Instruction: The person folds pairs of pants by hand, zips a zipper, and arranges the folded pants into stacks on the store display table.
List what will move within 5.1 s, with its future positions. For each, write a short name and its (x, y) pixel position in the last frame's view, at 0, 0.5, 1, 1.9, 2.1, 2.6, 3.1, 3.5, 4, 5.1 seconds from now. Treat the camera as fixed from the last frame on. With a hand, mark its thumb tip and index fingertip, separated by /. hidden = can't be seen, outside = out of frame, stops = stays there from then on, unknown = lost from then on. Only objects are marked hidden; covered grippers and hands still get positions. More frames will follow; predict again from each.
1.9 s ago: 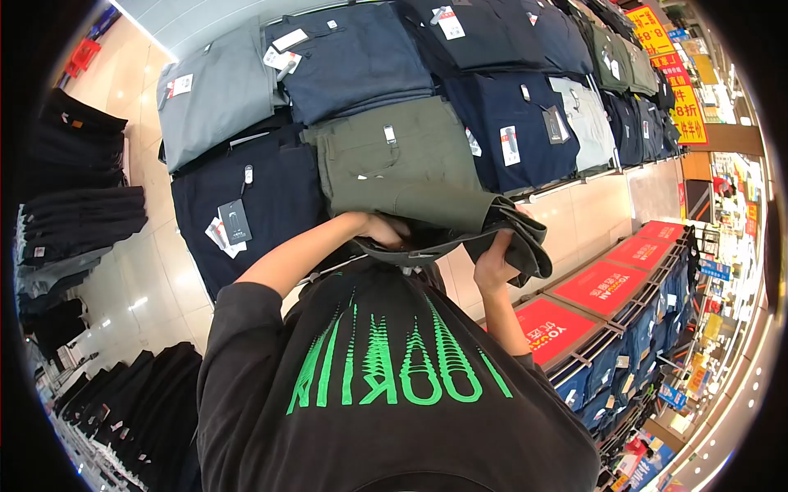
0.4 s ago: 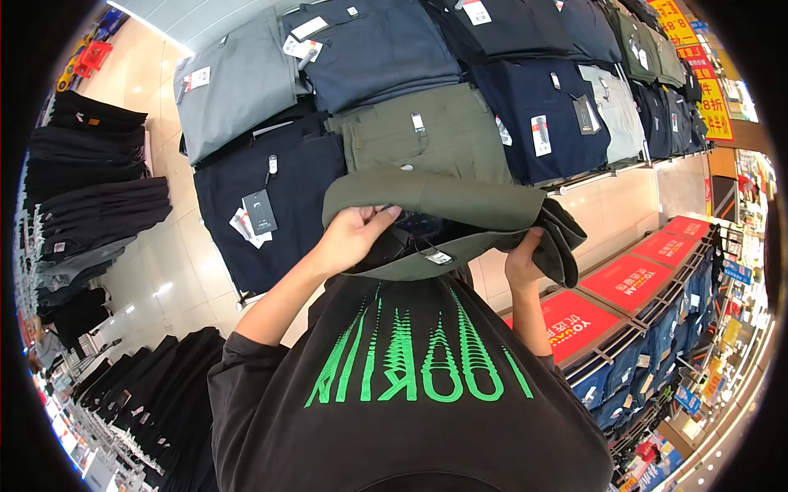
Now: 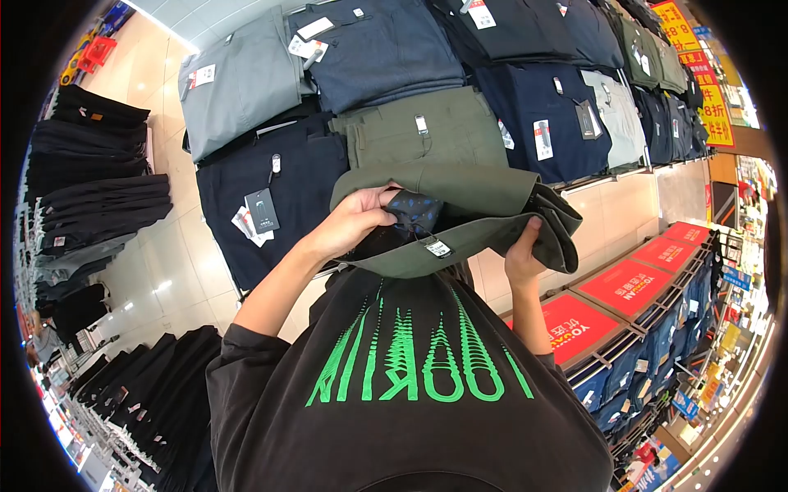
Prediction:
olive green pants: (453, 219) (441, 222) (461, 204) (445, 186) (447, 178) (439, 202) (428, 186) (424, 184) (432, 173) (479, 167)
left hand: (395, 219)/(421, 187) (418, 230)/(417, 217) (407, 208)/(411, 212) (406, 111)/(394, 132) (340, 123)/(365, 145) (383, 192)/(387, 169) (362, 168)/(370, 164) (360, 167)/(364, 164) (377, 168)/(371, 165) (432, 161)/(403, 169)
right hand: (531, 216)/(532, 200) (506, 229)/(514, 213) (536, 203)/(543, 188) (521, 166)/(522, 155) (516, 143)/(514, 141) (497, 244)/(496, 207) (491, 153)/(502, 137) (483, 155)/(481, 144) (485, 156)/(492, 136) (506, 148)/(500, 135)

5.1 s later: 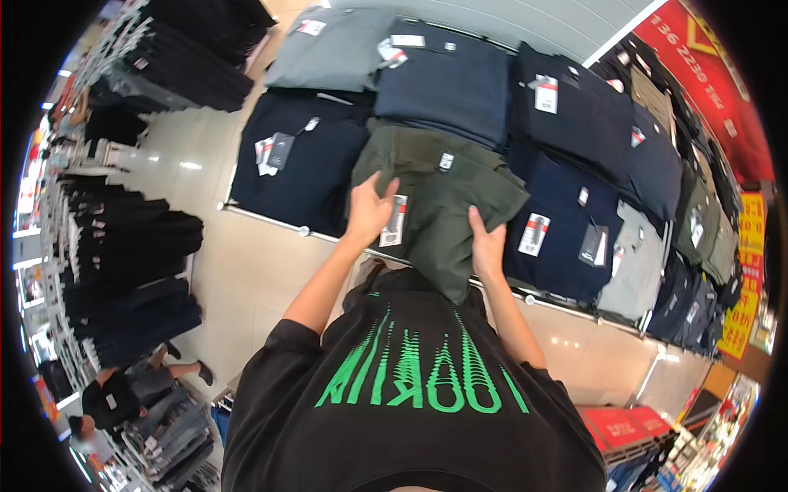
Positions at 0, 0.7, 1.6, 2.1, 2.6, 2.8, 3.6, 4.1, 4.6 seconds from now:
olive green pants: (441, 212) (424, 202) (458, 213) (426, 215) (428, 210) (425, 207) (414, 203) (331, 211) (352, 215)
left hand: (401, 182)/(381, 178) (403, 223)/(383, 163) (443, 186)/(446, 188) (341, 182)/(376, 182) (371, 190)/(374, 183) (348, 182)/(353, 176) (308, 174)/(315, 160) (296, 150)/(303, 135) (311, 159)/(339, 140)
right hand: (474, 209)/(481, 198) (439, 197)/(440, 184) (481, 220)/(484, 202) (484, 199)/(478, 194) (466, 203)/(473, 196) (472, 221)/(482, 205) (457, 240)/(468, 230) (336, 267)/(333, 246) (334, 287)/(315, 268)

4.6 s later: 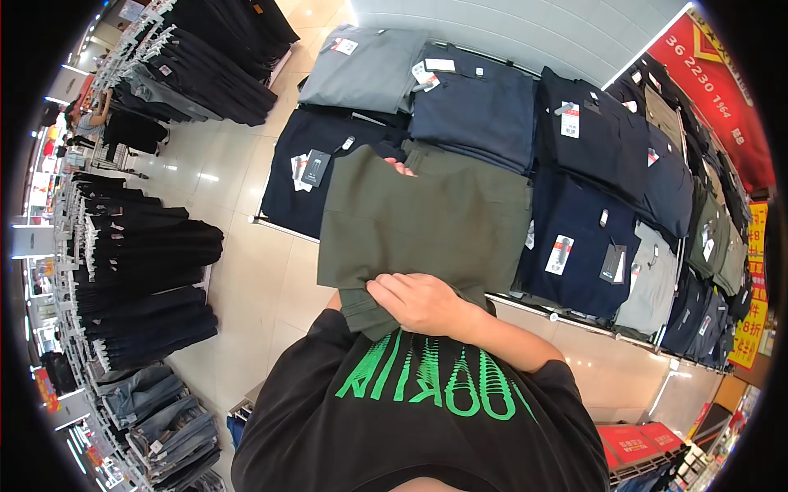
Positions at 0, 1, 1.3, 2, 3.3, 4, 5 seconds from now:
olive green pants: (394, 234) (476, 227) (468, 219) (468, 219) (469, 209) (557, 249) (559, 252)
left hand: (363, 179)/(390, 162) (415, 168)/(403, 156) (383, 179)/(388, 174) (412, 194)/(405, 186) (421, 178)/(409, 164) (490, 246)/(481, 248) (519, 229)/(525, 198)
right hand: (389, 302)/(373, 284) (557, 214)/(560, 208) (527, 225)/(530, 218) (495, 233)/(501, 233) (512, 234)/(519, 231) (606, 268)/(603, 264) (592, 275)/(598, 267)

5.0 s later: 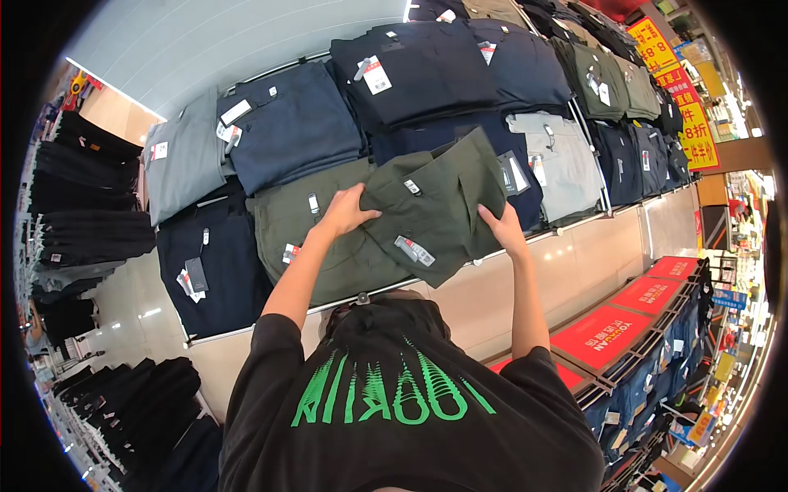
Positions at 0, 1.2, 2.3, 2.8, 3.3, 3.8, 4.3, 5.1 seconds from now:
olive green pants: (433, 207) (388, 298) (472, 179) (463, 191) stops
dark navy pants: (416, 74) (416, 74) (416, 74) (416, 74) (416, 74) (412, 71) (410, 67) (433, 81)
left hand: (377, 216)/(367, 183) (291, 344)/(313, 307) (406, 203)/(387, 172) (255, 304)/(251, 291) unknown
right hand: (480, 208)/(483, 194) (463, 273)/(456, 256) (468, 152)/(477, 132) (421, 136)/(422, 120) (417, 113)/(420, 109) (453, 83)/(454, 89) (466, 70)/(462, 76) (497, 78)/(490, 76)

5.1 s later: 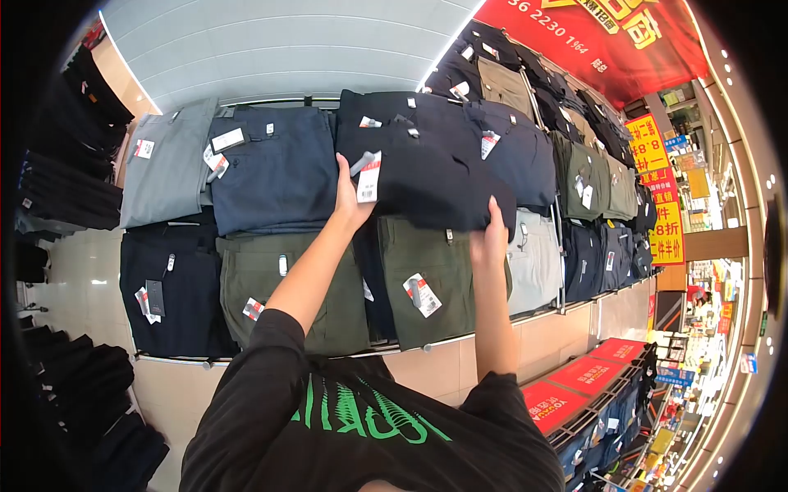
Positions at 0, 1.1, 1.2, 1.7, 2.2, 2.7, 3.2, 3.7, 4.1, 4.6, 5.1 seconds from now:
dark navy pants: (431, 176) (428, 226) (435, 229) (408, 283) (291, 296) (278, 294) (273, 295) (272, 305) (277, 308) (275, 301) (275, 301)
black hang tag: (260, 282) (260, 282) (260, 282) (260, 282) (260, 282) (260, 282) (260, 282) (260, 282) (267, 291) (273, 269) (307, 252)
left hand: (337, 155)/(377, 154) (384, 213)/(386, 210) (384, 219)/(386, 216) (326, 301)/(330, 286) (219, 323)/(221, 314) (208, 275)/(218, 275) (209, 277)/(214, 277) (203, 286)/(216, 288) (208, 294)/(220, 287) (205, 281)/(219, 280) (211, 282)/(207, 262)
right hand: (495, 198)/(489, 189) (478, 205)/(479, 197) (487, 213)/(491, 201) (494, 280)/(503, 256) (354, 283)/(362, 273) (328, 301)/(353, 283) (328, 300)/(333, 302) (296, 305)/(295, 293) (261, 305)/(261, 292) (265, 259)/(270, 264) (299, 245)/(288, 250)

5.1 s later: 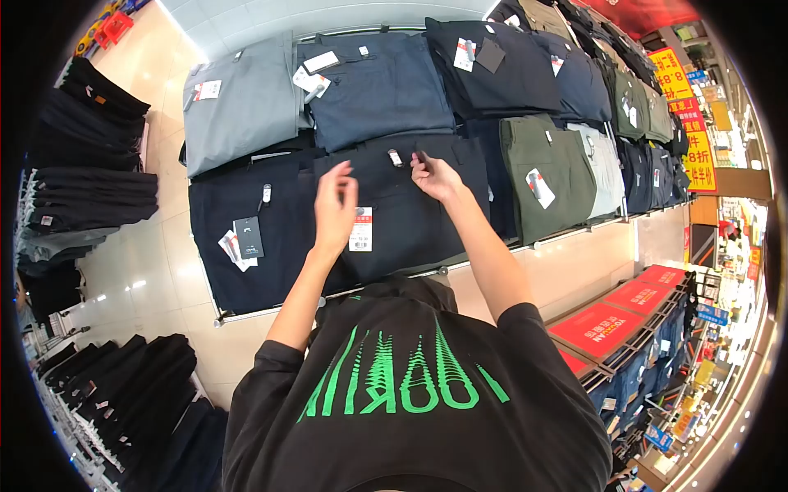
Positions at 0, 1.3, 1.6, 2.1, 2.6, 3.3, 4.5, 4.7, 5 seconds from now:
black hang tag: (424, 161) (411, 153) (414, 152) (414, 150) (397, 174) (392, 168) hidden hidden hidden
left hand: (355, 184)/(347, 164) (393, 135)/(396, 145) (396, 137)/(399, 144) (417, 146)/(415, 147) (385, 174)/(398, 166) (383, 208)/(378, 203) (388, 204)/(384, 200) (388, 204)/(384, 200) (337, 191)/(312, 178)
right hand: (424, 150)/(414, 155) (430, 153)/(429, 154) (437, 153)/(434, 154) (425, 148)/(427, 146) (407, 165)/(403, 163) (401, 157)/(407, 164) (398, 191)/(394, 192) (409, 198)/(403, 199) (478, 171)/(486, 161)

